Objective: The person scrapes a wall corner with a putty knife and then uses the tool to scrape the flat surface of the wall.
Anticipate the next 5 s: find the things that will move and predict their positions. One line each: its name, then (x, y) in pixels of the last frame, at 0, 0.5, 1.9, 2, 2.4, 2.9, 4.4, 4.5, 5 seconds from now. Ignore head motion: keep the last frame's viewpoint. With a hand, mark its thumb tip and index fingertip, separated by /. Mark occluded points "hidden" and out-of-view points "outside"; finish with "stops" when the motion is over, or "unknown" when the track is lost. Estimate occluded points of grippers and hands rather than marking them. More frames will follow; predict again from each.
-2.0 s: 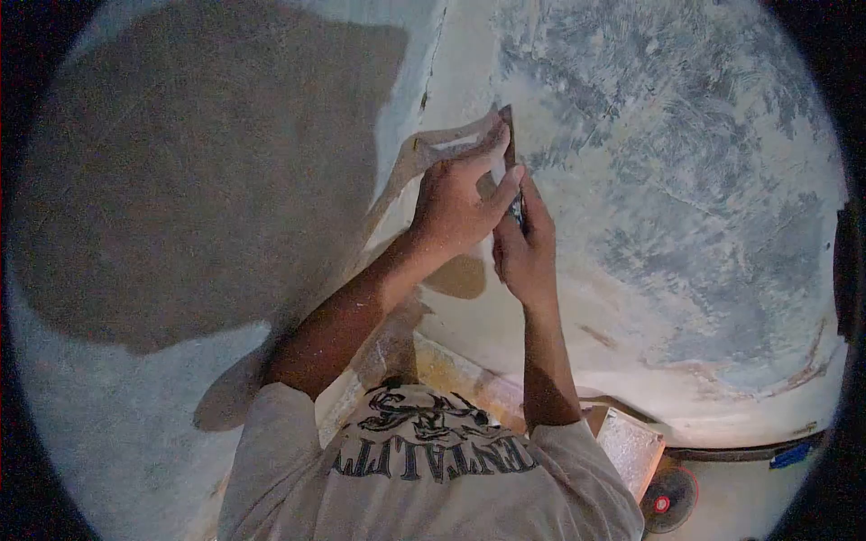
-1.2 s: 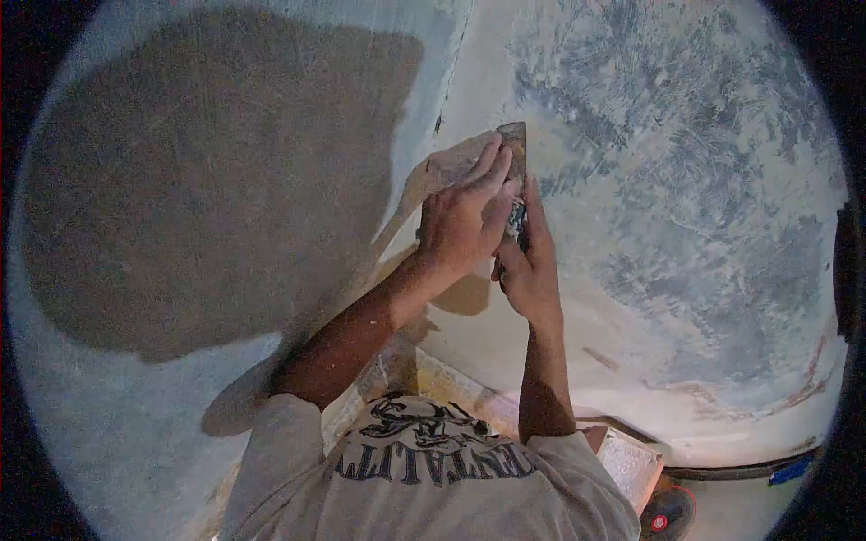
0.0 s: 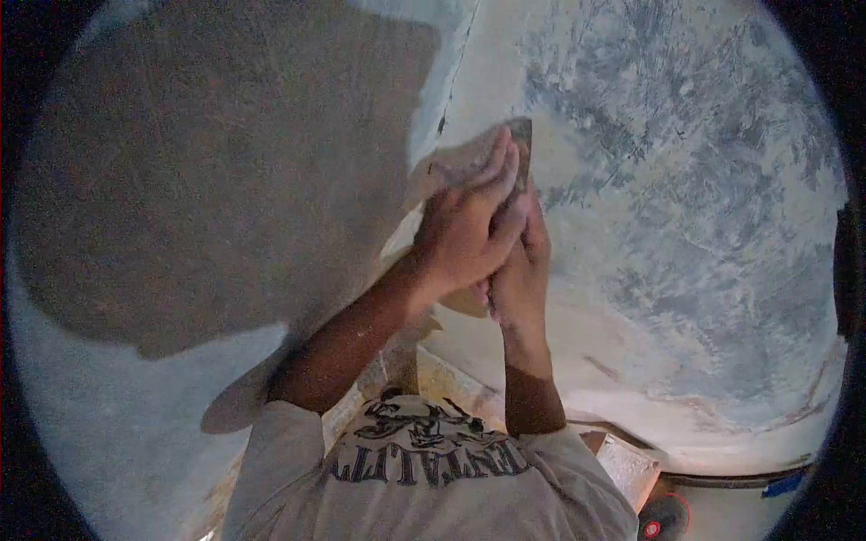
putty knife with patterned handle: (511, 210) (518, 218) (504, 214) (508, 218) (504, 211) (508, 216) (499, 207) (500, 210) (493, 198)
left hand: (519, 207)/(509, 151) (521, 212)/(510, 151) (508, 212)/(498, 160) (512, 213)/(502, 160) (507, 209)/(499, 157) (508, 210)/(504, 155) (503, 206)/(492, 150) (505, 206)/(497, 155) (498, 194)/(490, 143)
right hand: (508, 206)/(505, 173) (513, 218)/(513, 185) (507, 212)/(494, 186) (503, 217)/(501, 188) (501, 218)/(511, 180) (497, 212)/(515, 167) (496, 207)/(506, 164) (490, 211)/(500, 171) (479, 208)/(496, 167)

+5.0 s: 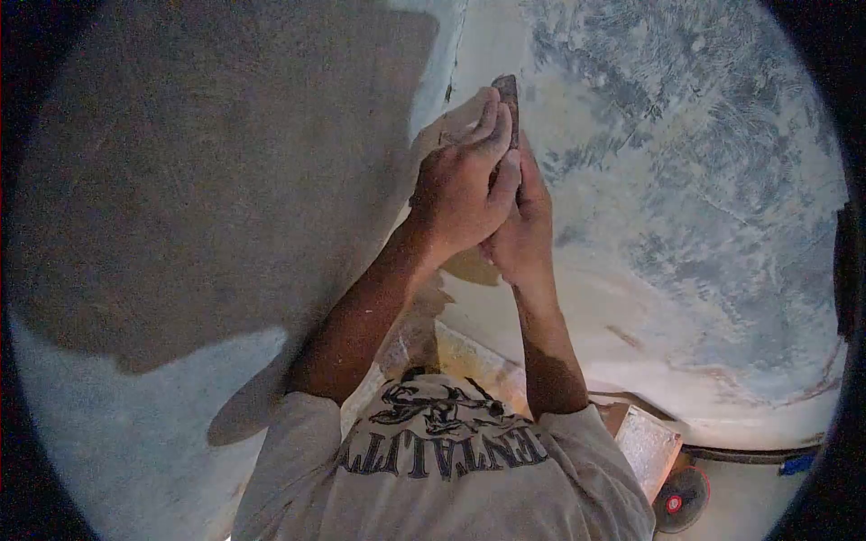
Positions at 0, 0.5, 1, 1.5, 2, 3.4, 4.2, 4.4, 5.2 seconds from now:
putty knife with patterned handle: (509, 162) (513, 172) (521, 183) (519, 178) (515, 180) (518, 176) (518, 181) (513, 176) (524, 198)
left hand: (513, 157)/(501, 105) (522, 167)/(508, 112) (522, 174)/(512, 120) (522, 176)/(508, 119) (522, 172)/(508, 116) (525, 167)/(506, 112) (520, 172)/(503, 115) (519, 171)/(503, 117) (521, 167)/(500, 138)
right hand: (494, 174)/(509, 131) (505, 168)/(508, 130) (510, 177)/(522, 138) (509, 186)/(523, 148) (507, 181)/(516, 139) (512, 167)/(511, 124) (506, 174)/(512, 130) (506, 177)/(512, 131) (516, 218)/(533, 160)

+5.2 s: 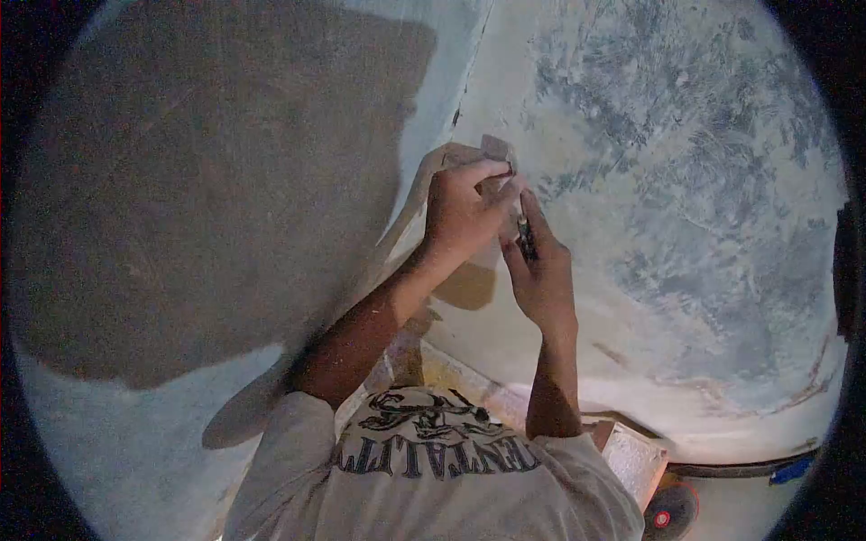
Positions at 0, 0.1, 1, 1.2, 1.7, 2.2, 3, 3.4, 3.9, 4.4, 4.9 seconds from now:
putty knife with patterned handle: (521, 216) (525, 224) (514, 212) (510, 206) (512, 206) (508, 199) (503, 190) (516, 202) (522, 209) (524, 202) (531, 198)
left hand: (519, 188)/(501, 161) (513, 182)/(502, 169) (514, 200)/(506, 153) (512, 196)/(503, 147) (517, 200)/(506, 148) (520, 199)/(508, 135) (515, 192)/(499, 131) (527, 194)/(507, 142) (513, 174)/(491, 154) (515, 192)/(507, 148) (526, 189)/(512, 146)
right hand: (513, 234)/(531, 181) (519, 249)/(539, 193) (511, 227)/(514, 185) (504, 214)/(512, 175) (509, 209)/(512, 176) (518, 195)/(500, 174) (515, 189)/(502, 163) (509, 215)/(510, 185) (516, 246)/(524, 199) (529, 215)/(523, 175) (543, 207)/(530, 176)

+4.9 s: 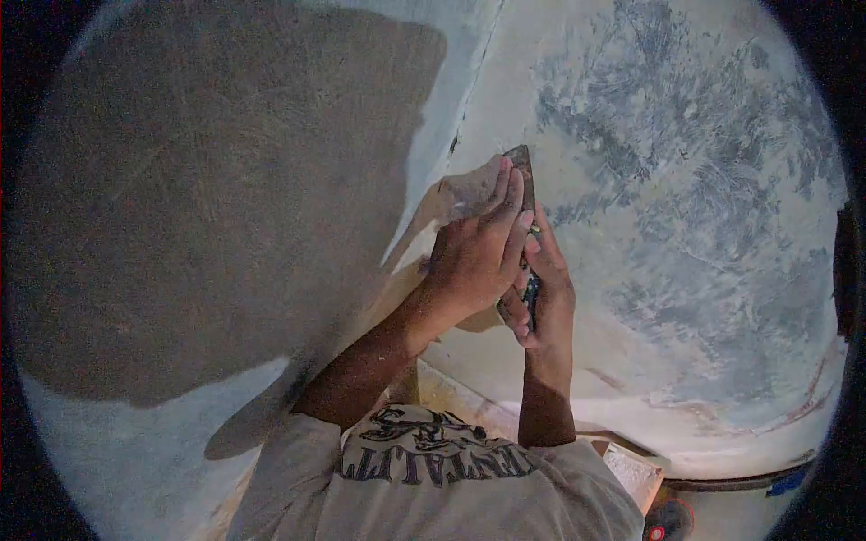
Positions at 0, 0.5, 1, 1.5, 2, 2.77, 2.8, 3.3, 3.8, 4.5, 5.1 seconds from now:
putty knife with patterned handle: (528, 233) (525, 233) (514, 233) (510, 254) (507, 262) (490, 244) (491, 248) (487, 233) (500, 247) (488, 243) (486, 244)
left hand: (523, 224)/(510, 177) (522, 216)/(508, 172) (511, 215)/(497, 172) (498, 210)/(501, 216) (514, 250)/(502, 213) (500, 247)/(489, 199) (499, 248)/(488, 199) (490, 236)/(482, 186) (505, 252)/(503, 198) (502, 241)/(491, 186) (496, 242)/(487, 190)
right hand: (540, 244)/(528, 208) (534, 235)/(526, 205) (521, 234)/(513, 201) (502, 282)/(527, 223) (504, 285)/(509, 243) (490, 268)/(495, 234) (489, 267)/(494, 234) (489, 243)/(489, 210) (503, 255)/(502, 221) (488, 245)/(491, 209) (491, 241)/(488, 211)

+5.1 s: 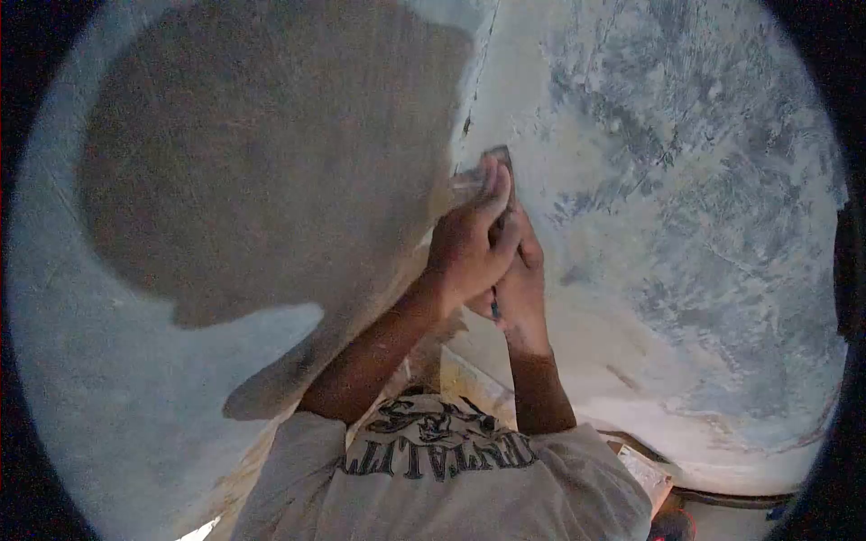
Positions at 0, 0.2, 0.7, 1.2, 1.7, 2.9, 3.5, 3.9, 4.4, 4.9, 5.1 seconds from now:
putty knife with patterned handle: (498, 230) (500, 239) (489, 234) (501, 250) (534, 306) (546, 367) (538, 366) (537, 345) (558, 339) (574, 339) (568, 335)
left hand: (509, 228)/(501, 173) (507, 231)/(498, 175) (501, 224)/(500, 172) (512, 237)/(501, 185) (532, 266)/(530, 272) (514, 349)/(519, 332) (497, 334)/(507, 336) (532, 311)/(528, 331) (556, 310)/(549, 326) (566, 325)/(553, 309) (560, 337)/(551, 304)
right hand: (503, 227)/(502, 195) (500, 237)/(498, 206) (485, 239)/(474, 217) (496, 252)/(493, 223) (515, 342)/(547, 283) (536, 397)/(555, 354) (533, 394)/(548, 356) (536, 372)/(543, 339) (564, 369)/(574, 333) (573, 368)/(580, 334) (566, 364)/(572, 332)

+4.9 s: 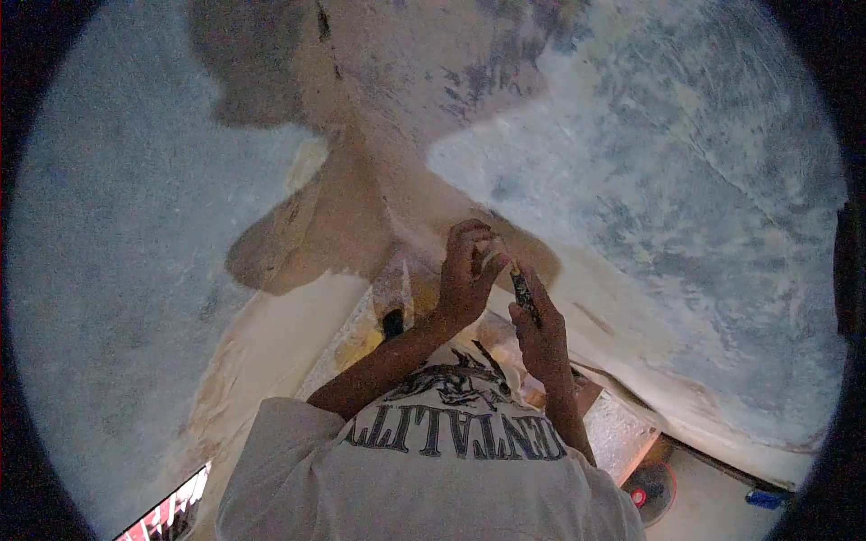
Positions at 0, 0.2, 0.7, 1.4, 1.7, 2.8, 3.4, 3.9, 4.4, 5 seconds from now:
putty knife with patterned handle: (516, 272) (510, 265) (492, 255) (474, 238) (474, 238) (478, 239) (478, 242) (475, 240) (467, 238) (464, 236)
left hand: (502, 253)/(490, 231) (499, 268)/(488, 225) (482, 268)/(482, 228) (470, 241)/(468, 220) (470, 240)/(469, 221) (472, 240)/(473, 224) (474, 244)/(464, 214) (468, 238)/(454, 204) (466, 235)/(465, 229) (460, 232)/(455, 214)
right hand: (514, 308)/(526, 265) (506, 302)/(517, 262) (489, 282)/(495, 243) (472, 269)/(478, 230) (469, 267)/(475, 227) (470, 262)/(479, 228) (471, 266)/(478, 226) (466, 263)/(472, 228) (467, 262)/(470, 228) (465, 257)/(464, 225)

